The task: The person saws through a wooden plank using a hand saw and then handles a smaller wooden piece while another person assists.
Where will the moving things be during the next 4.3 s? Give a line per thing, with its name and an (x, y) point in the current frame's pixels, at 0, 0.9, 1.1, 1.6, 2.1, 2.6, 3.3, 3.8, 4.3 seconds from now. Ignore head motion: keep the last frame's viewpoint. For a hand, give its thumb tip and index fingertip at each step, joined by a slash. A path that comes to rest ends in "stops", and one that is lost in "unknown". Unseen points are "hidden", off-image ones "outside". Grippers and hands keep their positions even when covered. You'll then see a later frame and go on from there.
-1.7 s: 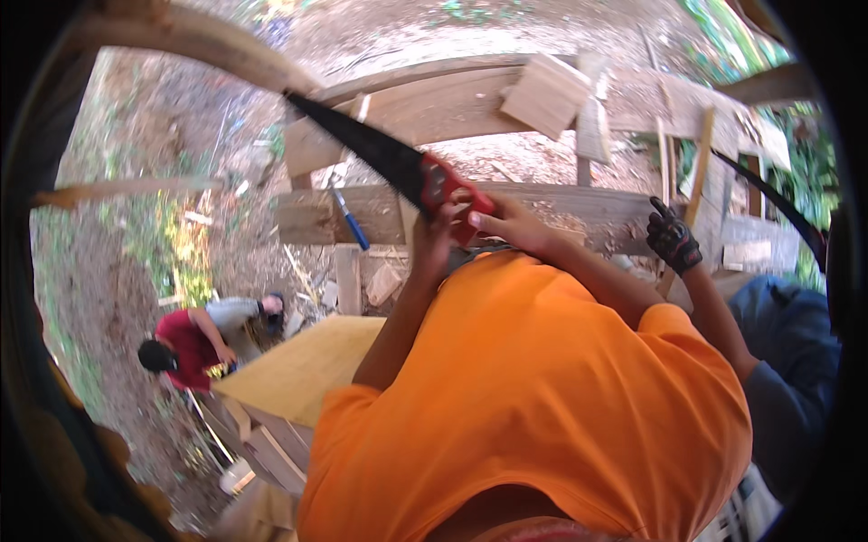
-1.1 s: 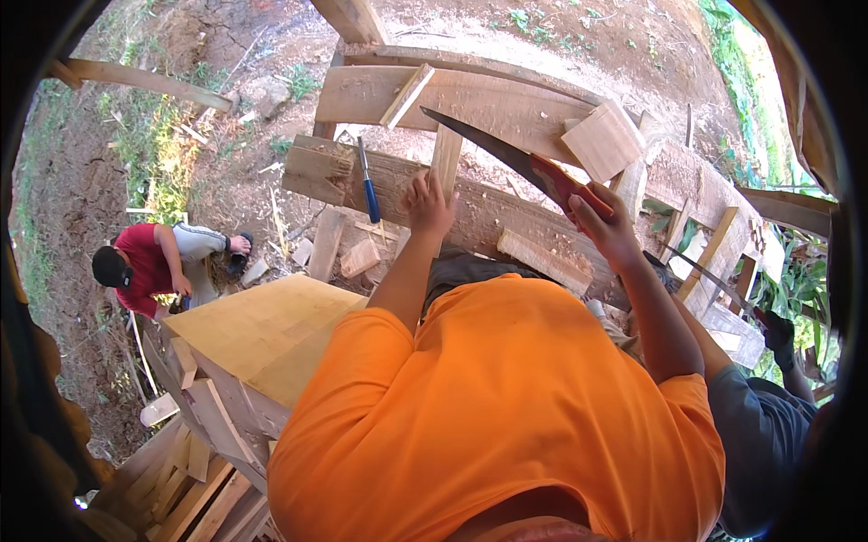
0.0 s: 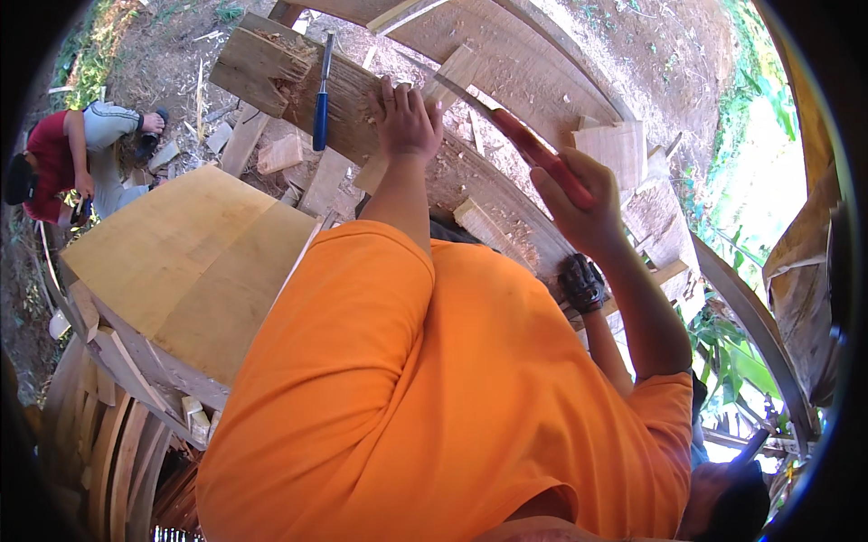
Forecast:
red-handled hand saw: (491, 117) (522, 135) (519, 132) (521, 144) (511, 126) (518, 111) (463, 95) (467, 111) (491, 132)
left hand: (435, 106)/(414, 94) (435, 104)/(417, 96) (434, 103)/(415, 88) (425, 98)/(411, 85) (431, 92)/(418, 90) (431, 91)/(419, 93) (427, 93)/(412, 93) stops
right hand: (535, 177)/(563, 192) (567, 203)/(597, 215) (567, 194)/(593, 209) (561, 209)/(585, 223) (557, 201)/(590, 213) (564, 181)/(593, 196) (494, 144)/(512, 147) (493, 158)/(499, 149) (519, 174)/(520, 163)

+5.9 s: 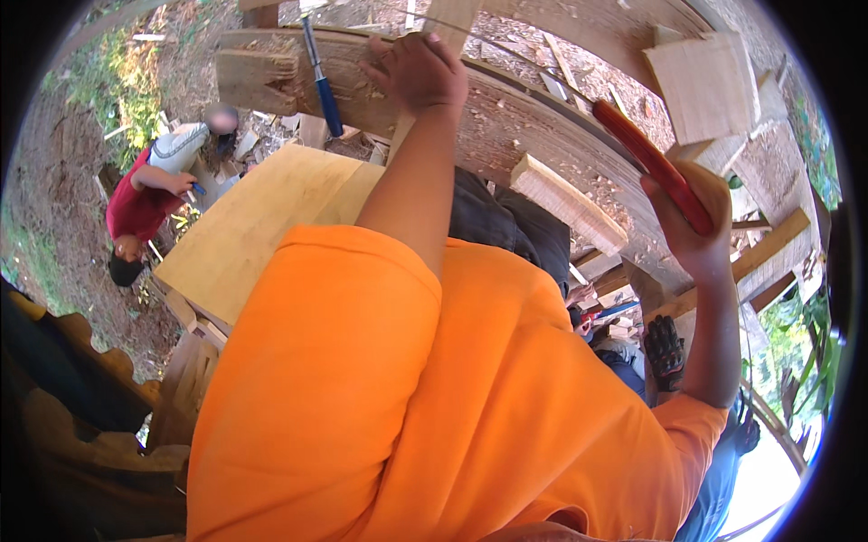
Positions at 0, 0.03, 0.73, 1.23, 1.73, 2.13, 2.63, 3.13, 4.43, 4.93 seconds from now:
red-handled hand saw: (576, 98) (576, 99) (478, 39) (491, 52) (453, 29) (456, 32) (558, 98) (537, 79) (573, 101) (530, 65)
right hand: (641, 179)/(658, 190) (642, 182)/(659, 193) (546, 100)/(571, 107) (550, 110)/(569, 112) (515, 81)/(535, 82) (515, 83)/(533, 83) (613, 160)/(622, 156) (594, 155)/(610, 155) (637, 202)/(653, 201) (641, 195)/(634, 156)

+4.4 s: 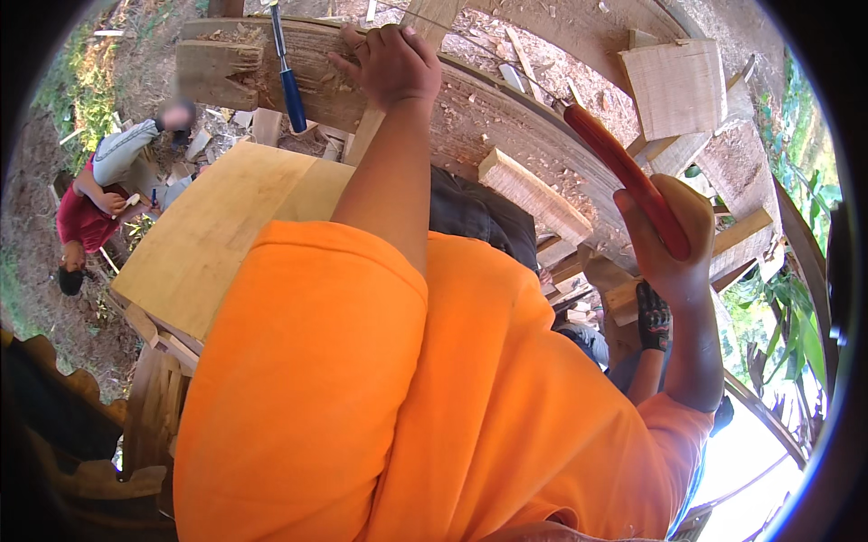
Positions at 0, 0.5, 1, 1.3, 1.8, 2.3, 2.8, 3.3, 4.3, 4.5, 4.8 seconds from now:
red-handled hand saw: (556, 102) (530, 67) (460, 27) (468, 33) (474, 47) (461, 70) (423, 58) (374, 16) (414, 17) (418, 20) (417, 12)
narrow pale wooden plank: (399, 70) (410, 69) (418, 73) (424, 77) (421, 77) (409, 70) (419, 68) (415, 70) (403, 72) stops
left hand: (409, 31)/(396, 32) (419, 28)/(409, 34) (435, 33)/(425, 35) (438, 32)/(428, 36) (436, 30)/(424, 35) (448, 85)/(444, 44) (443, 95)/(456, 48) (440, 94)/(454, 48) (425, 93)/(446, 46) stops
right hand: (616, 200)/(630, 199) (634, 199)/(629, 163) (544, 108)/(600, 143) (556, 133)/(617, 177) (551, 144)/(598, 183) (536, 152)/(579, 181) (508, 162)/(569, 202) (421, 60)/(477, 76) (466, 66)/(496, 66) (469, 69)/(495, 70) (464, 59)/(493, 63)

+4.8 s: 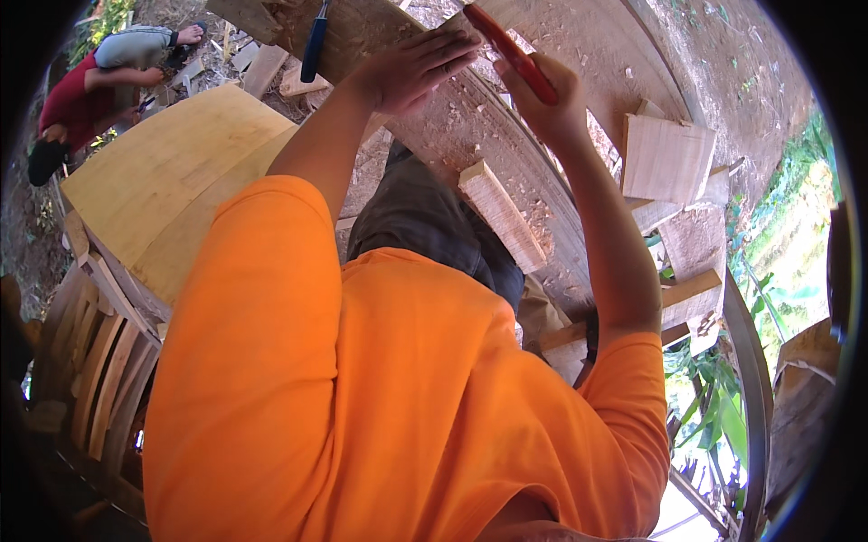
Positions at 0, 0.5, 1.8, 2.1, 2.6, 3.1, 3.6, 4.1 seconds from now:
red-handled hand saw: (471, 14) (501, 34) (521, 54) (520, 55) (495, 26) (501, 36) (514, 103) (533, 138)
narrow pale wooden plank: (423, 65) (431, 67) (441, 70) (441, 71) (435, 73) (439, 67) (431, 84) (387, 191)
left hand: (432, 86)/(476, 54) (440, 83)/(466, 57) (446, 90)/(470, 66) (445, 91)/(471, 67) (445, 90)/(473, 68) (446, 87)/(472, 66) (329, 33)/(418, 12) (353, 108)/(434, 57)
right hand: (494, 69)/(516, 83) (548, 108)/(570, 127) (574, 146)/(600, 184) (571, 143)/(600, 182) (546, 86)/(571, 122) (594, 111)/(586, 133) (632, 322)/(586, 325) (626, 353)/(578, 364)

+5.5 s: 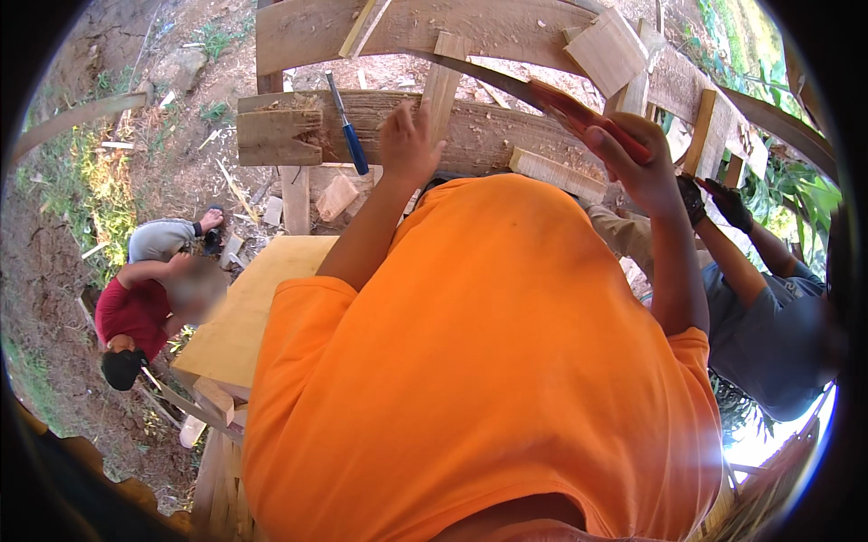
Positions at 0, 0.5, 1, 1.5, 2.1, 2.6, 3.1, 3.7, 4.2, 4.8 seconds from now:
red-handled hand saw: (526, 91) (477, 73) (498, 81) (514, 92) (515, 90) (506, 78) (509, 63) (490, 57) (431, 65) (440, 61)
left hand: (441, 141)/(428, 101) (467, 141)/(456, 92) (462, 146)/(452, 92) (455, 122)/(434, 94) (422, 89)/(411, 98) stops
right hand: (586, 132)/(597, 147) (527, 108)/(552, 113) (533, 120)/(557, 125) (547, 136)/(574, 142) (565, 128)/(591, 135) (564, 112)/(588, 123) (569, 92)/(592, 104) (552, 89)/(584, 97) (470, 87)/(496, 91) (485, 83)/(514, 84)

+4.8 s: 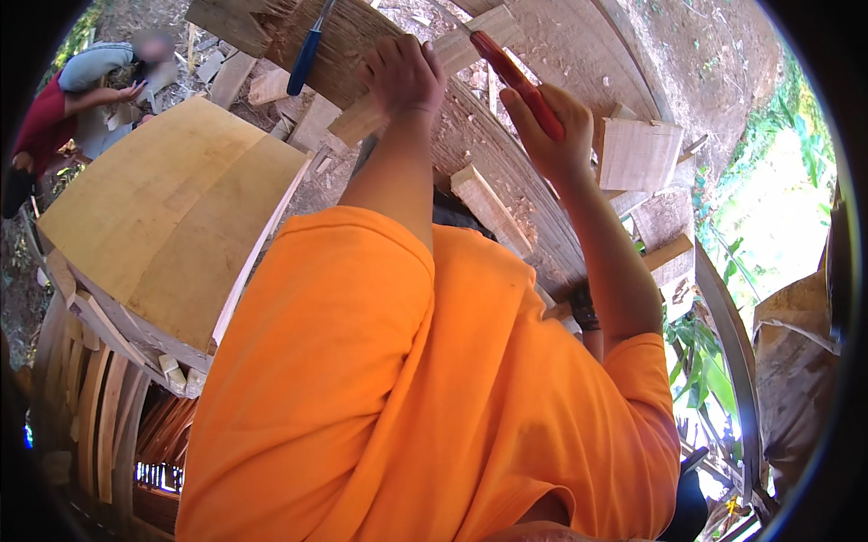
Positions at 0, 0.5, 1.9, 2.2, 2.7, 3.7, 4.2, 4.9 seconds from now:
red-handled hand saw: (476, 37) (508, 69) (540, 127) (522, 129) (482, 72) (485, 77) (514, 116) (531, 125)
narrow pale wooden plank: (420, 75) (421, 76) (391, 77) (385, 88) (395, 74) (403, 78) stops
left hand: (428, 48)/(408, 49) (426, 48)/(407, 49) (406, 45)/(388, 45) (443, 54)/(410, 33) (429, 53)/(409, 38) (435, 53)/(415, 47) stops
right hand: (502, 96)/(530, 119) (540, 132)/(557, 153) (571, 205)/(577, 229) (546, 198)/(556, 220) (509, 139)/(512, 134) (503, 115)/(522, 140) (531, 162)/(545, 188) (551, 175)/(562, 205)

